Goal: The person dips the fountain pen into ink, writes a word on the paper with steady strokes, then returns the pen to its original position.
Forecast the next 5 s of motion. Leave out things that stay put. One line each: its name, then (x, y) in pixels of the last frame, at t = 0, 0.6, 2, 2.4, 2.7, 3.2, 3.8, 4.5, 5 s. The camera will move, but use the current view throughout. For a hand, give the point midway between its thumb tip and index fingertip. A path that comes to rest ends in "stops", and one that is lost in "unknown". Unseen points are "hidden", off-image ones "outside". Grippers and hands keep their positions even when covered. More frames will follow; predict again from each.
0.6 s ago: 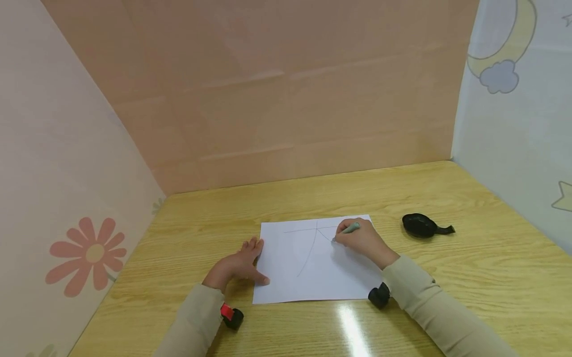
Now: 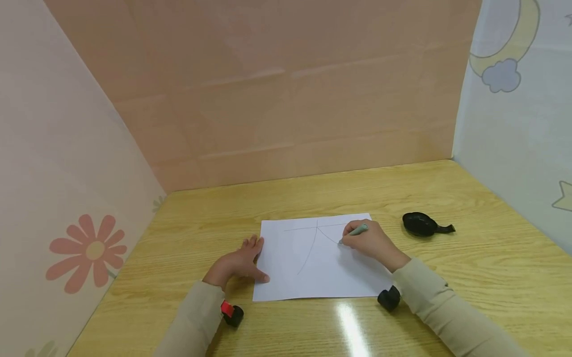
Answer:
pale green fountain pen: (355, 232) (362, 239) (379, 245) (382, 246) (384, 247) (385, 247) (383, 247) (395, 233) (409, 226)
right hand: (351, 243) (359, 248) (374, 256) (378, 257) (380, 258) (380, 259) (379, 256) (387, 235) (401, 228)

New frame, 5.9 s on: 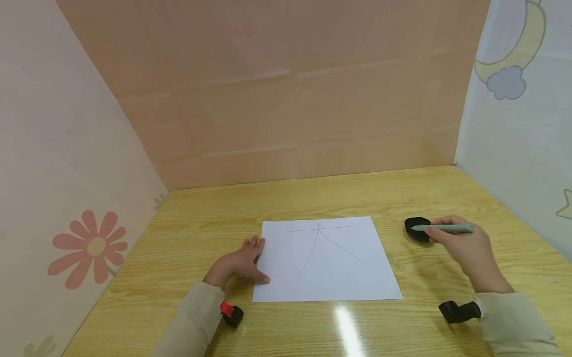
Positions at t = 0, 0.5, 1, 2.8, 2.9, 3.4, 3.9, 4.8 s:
pale green fountain pen: (442, 228) (456, 227) (470, 230) (465, 241) (465, 241) (459, 245) (452, 248) (449, 252)
right hand: (435, 231) (451, 226) (468, 226) (475, 244) (475, 245) (471, 249) (462, 256) (461, 269)

